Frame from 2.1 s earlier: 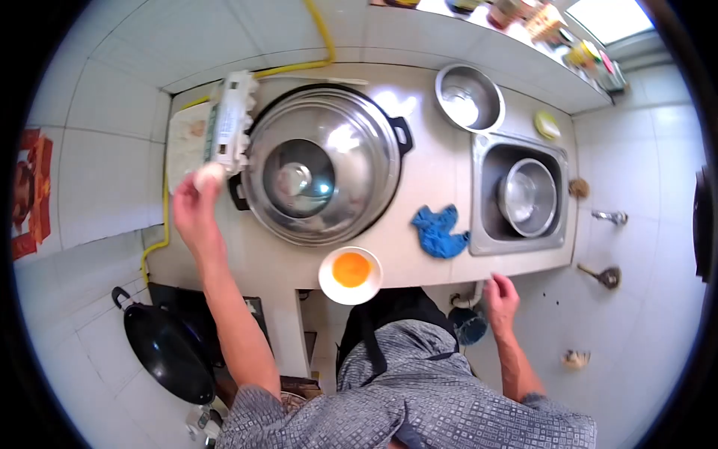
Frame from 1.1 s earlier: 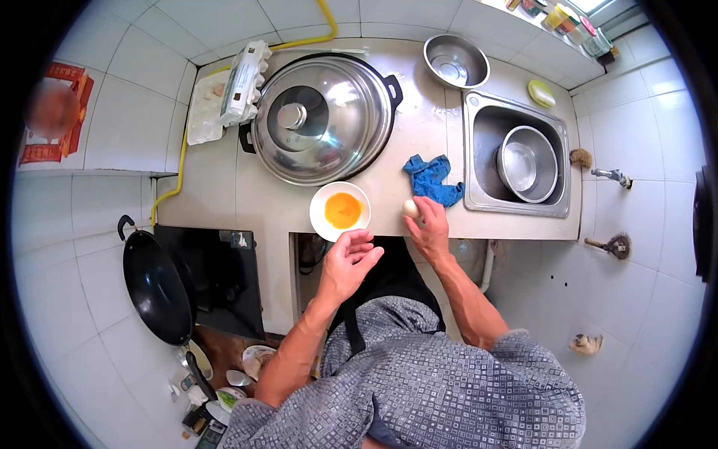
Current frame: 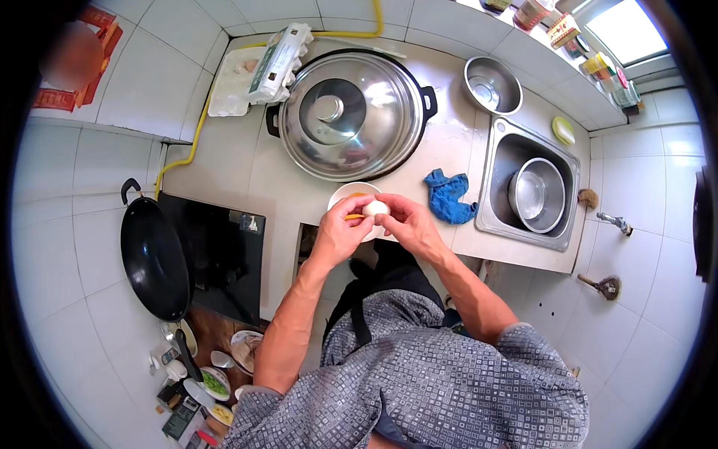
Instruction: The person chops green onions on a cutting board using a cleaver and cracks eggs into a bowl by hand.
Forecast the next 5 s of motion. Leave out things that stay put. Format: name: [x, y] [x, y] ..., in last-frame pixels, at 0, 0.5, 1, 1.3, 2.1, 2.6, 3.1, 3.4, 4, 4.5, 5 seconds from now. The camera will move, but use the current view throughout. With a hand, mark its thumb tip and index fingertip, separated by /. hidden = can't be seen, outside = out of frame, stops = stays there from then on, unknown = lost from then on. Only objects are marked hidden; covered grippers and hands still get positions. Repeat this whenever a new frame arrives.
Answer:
white egg: [376, 210] [360, 212] [356, 213] [353, 213] [354, 213] [356, 212] [360, 212] [358, 211] [373, 219] [452, 287] hidden
left hand: [374, 217]/[372, 197] [358, 218]/[357, 201] [355, 217]/[352, 202] [354, 218]/[350, 203] [344, 217]/[346, 201] [343, 217]/[341, 200] [339, 222]/[338, 205] [334, 219]/[332, 200] [364, 228]/[361, 211] [400, 272]/[400, 248] [338, 243]/[332, 224]
right hand: [379, 216]/[376, 198] [365, 219]/[363, 200] [362, 220]/[358, 200] [357, 220]/[355, 201] [371, 215]/[362, 200] [376, 214]/[369, 200] [386, 216]/[381, 200] [387, 216]/[382, 199] [386, 227]/[374, 206] [449, 292]/[447, 275] [491, 355]/[482, 357]

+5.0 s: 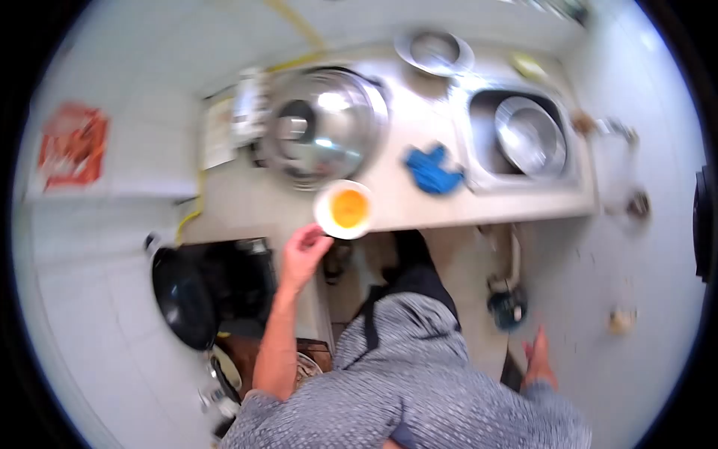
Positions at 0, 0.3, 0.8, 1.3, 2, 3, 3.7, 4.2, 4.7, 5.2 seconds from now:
white egg: hidden hidden hidden [212, 119] [227, 128] [397, 191] [402, 188] [408, 191] [408, 197] [406, 190]
left hand: [325, 241]/[317, 226] [264, 204]/[257, 197] [213, 123]/[206, 119] [219, 118]/[211, 119] [219, 135]/[224, 129] [343, 273]/[337, 262] [254, 300]/[239, 291] [251, 295]/[238, 295] [250, 294]/[232, 299] [321, 236]/[301, 220]
right hand: [540, 323]/[533, 328] [523, 288]/[524, 294] [531, 241]/[540, 245] [526, 252]/[536, 255] [463, 160]/[466, 145] [396, 199]/[402, 179] [399, 200]/[405, 179] [407, 199]/[412, 179] [405, 206]/[413, 188] [401, 196]/[409, 183]

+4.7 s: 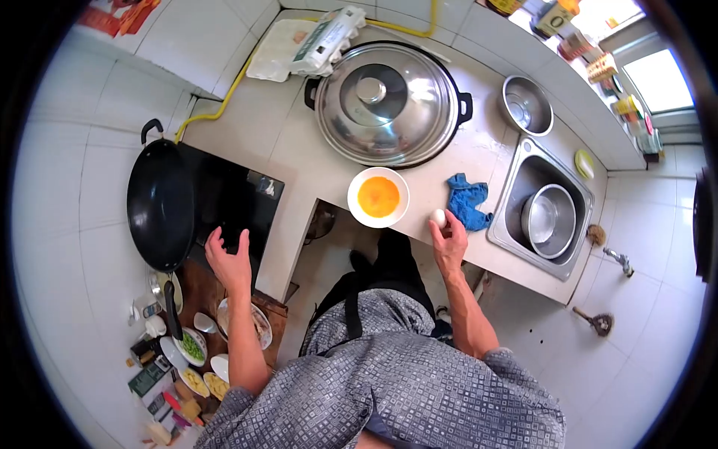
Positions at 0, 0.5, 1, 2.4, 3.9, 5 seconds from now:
white egg: [439, 218] [445, 213] [428, 214] [386, 201] hidden hidden
left hand: [244, 235]/[221, 231] [364, 222]/[353, 196] [421, 215]/[430, 198] [381, 201]/[383, 190] [411, 281]/[410, 272] unknown
right hand: [432, 224]/[447, 212] [440, 217]/[451, 208] [438, 208]/[425, 204] [393, 202]/[386, 192] [472, 388]/[464, 384] unknown

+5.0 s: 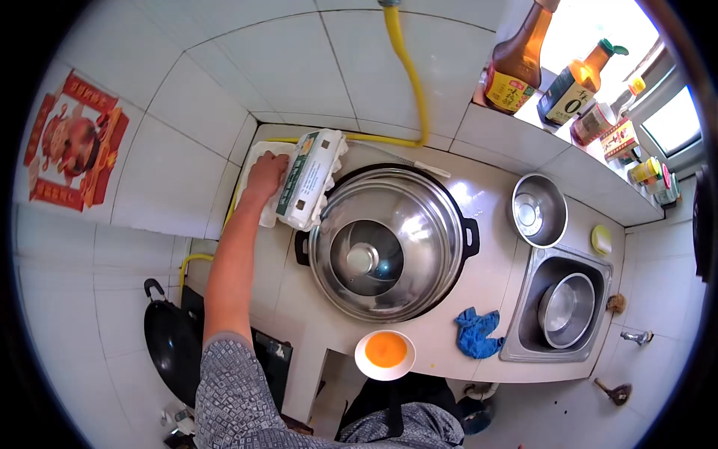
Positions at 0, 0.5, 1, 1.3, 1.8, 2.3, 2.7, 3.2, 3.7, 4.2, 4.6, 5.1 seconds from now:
light brown egg: hidden [273, 157] [440, 360] [459, 420] [463, 384] [472, 380] [459, 388] [425, 388] [414, 387] [413, 395] [399, 394] [393, 391]

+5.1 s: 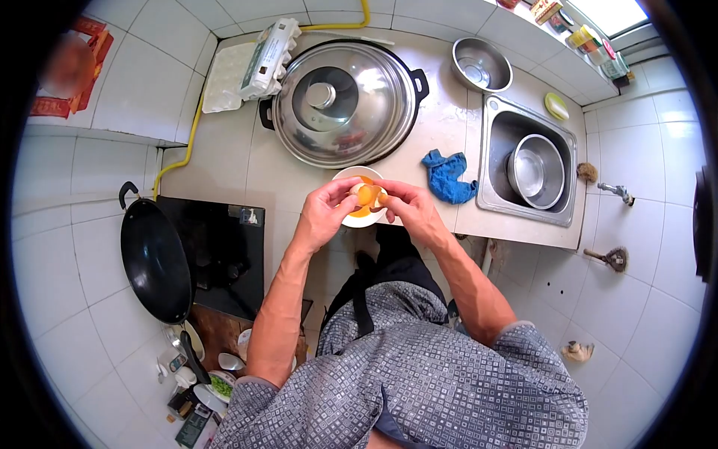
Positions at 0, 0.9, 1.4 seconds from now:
left hand: [356, 197]/[360, 181] [342, 192]/[352, 182] [357, 198]/[367, 187]

